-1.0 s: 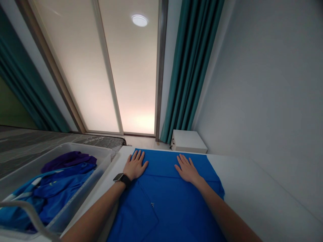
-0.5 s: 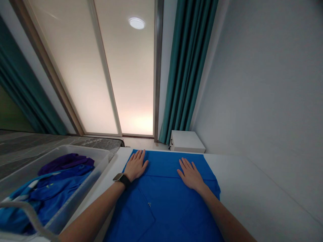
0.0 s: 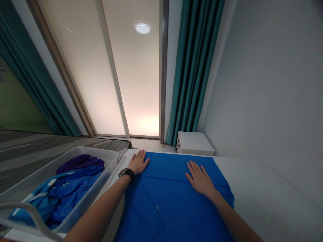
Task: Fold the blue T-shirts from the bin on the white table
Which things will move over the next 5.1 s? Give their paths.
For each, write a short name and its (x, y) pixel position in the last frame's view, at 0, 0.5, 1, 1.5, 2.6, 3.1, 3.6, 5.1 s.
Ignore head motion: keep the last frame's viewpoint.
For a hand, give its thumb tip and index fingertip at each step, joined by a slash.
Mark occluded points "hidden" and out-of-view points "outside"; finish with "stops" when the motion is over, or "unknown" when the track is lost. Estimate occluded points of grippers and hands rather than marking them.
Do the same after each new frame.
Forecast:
left hand: (149, 159)/(146, 151) (171, 167)/(170, 156) (182, 167)/(183, 164) (182, 168)/(183, 164) (182, 167)/(183, 165) (182, 167)/(183, 165) (182, 167)/(182, 164) (181, 164)/(179, 156)

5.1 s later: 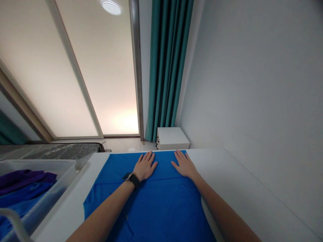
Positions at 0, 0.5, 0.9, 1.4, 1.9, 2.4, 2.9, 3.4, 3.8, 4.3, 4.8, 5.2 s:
left hand: (156, 162)/(155, 154) (122, 162)/(119, 154) (123, 162)/(120, 154) (124, 159)/(121, 153) (117, 161)/(116, 153) (113, 159)/(114, 152) (114, 160)/(114, 153) (109, 152)/(112, 153) (112, 154)/(113, 155) (112, 155)/(113, 153) (113, 155)/(112, 156) (113, 154)/(112, 155)

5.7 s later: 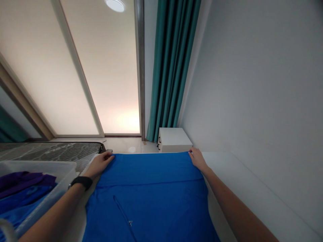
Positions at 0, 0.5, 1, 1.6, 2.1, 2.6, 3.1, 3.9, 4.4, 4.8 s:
blue T-shirt: (150, 202) (153, 204) (153, 205) (153, 207) (152, 206) (151, 211) outside (154, 221) (154, 226) (152, 225)
left hand: (115, 156)/(114, 157) (114, 155)/(112, 157) (117, 157)/(115, 158) (115, 155)/(112, 155) (115, 152)/(112, 153) (108, 152)/(105, 152) (81, 215)/(83, 216) (103, 192)/(103, 193) (93, 191)/(95, 190) (92, 199)/(96, 198)
right hand: (189, 153)/(188, 153) (190, 152)/(190, 156) (189, 154)/(187, 153) (190, 152)/(189, 151) (191, 151)/(189, 149) (196, 151)/(194, 151) (216, 194)/(211, 200) (196, 184)/(194, 179) (207, 181)/(201, 176) (204, 188)/(199, 182)

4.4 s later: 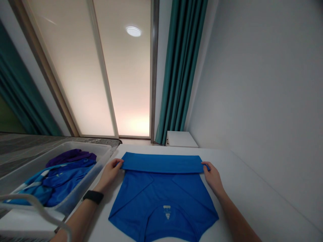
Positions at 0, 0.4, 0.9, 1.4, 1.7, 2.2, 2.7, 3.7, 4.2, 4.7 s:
left hand: (124, 161)/(124, 164) (122, 168)/(124, 169) (123, 168)/(123, 170) (120, 162)/(122, 164) (117, 160)/(121, 163) (118, 160)/(122, 162) (125, 161)/(124, 156) (125, 158)/(128, 156) (124, 154)/(124, 159) (126, 155)/(125, 159)
right hand: (204, 166)/(201, 164) (203, 172)/(199, 169) (203, 173)/(200, 171) (189, 170)/(186, 171) (147, 170)/(145, 171) (126, 167)/(127, 167) (139, 146)/(139, 149) (123, 175)/(123, 176) (122, 178)/(122, 178) (121, 178)/(120, 178)

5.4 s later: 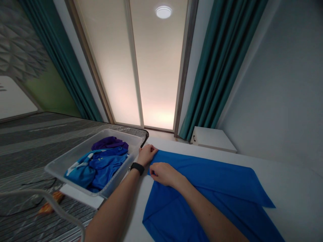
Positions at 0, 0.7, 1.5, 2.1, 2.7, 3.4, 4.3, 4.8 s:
left hand: (157, 149)/(155, 152) (156, 149)/(155, 152) (156, 152)/(156, 149) (156, 152)/(156, 149) (156, 154)/(156, 147) (149, 173)/(153, 174) (170, 163)/(167, 152) (172, 162)/(167, 152)
right hand: (153, 175)/(152, 177) (157, 166)/(160, 155) (155, 166)/(159, 155) (165, 164)/(168, 153) (173, 169)/(175, 157) (180, 170)/(180, 159) (197, 183)/(196, 169) (198, 183)/(197, 169)

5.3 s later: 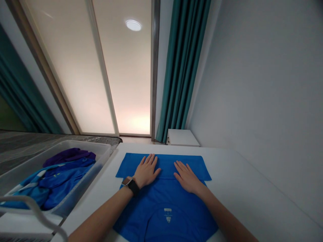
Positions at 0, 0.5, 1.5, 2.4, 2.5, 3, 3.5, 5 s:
left hand: (160, 169)/(159, 158) (194, 177)/(194, 167) (204, 162)/(203, 165) (191, 150)/(189, 155) (196, 154)/(193, 158) (206, 174)/(207, 176) (202, 180)/(205, 178) (165, 177)/(164, 179)
right hand: (174, 173)/(174, 163) (197, 168)/(191, 163) (214, 163)/(209, 160) (210, 163)/(205, 159) (210, 163)/(204, 158) (200, 155)/(198, 153) (200, 155)/(198, 153) (210, 174)/(204, 171)

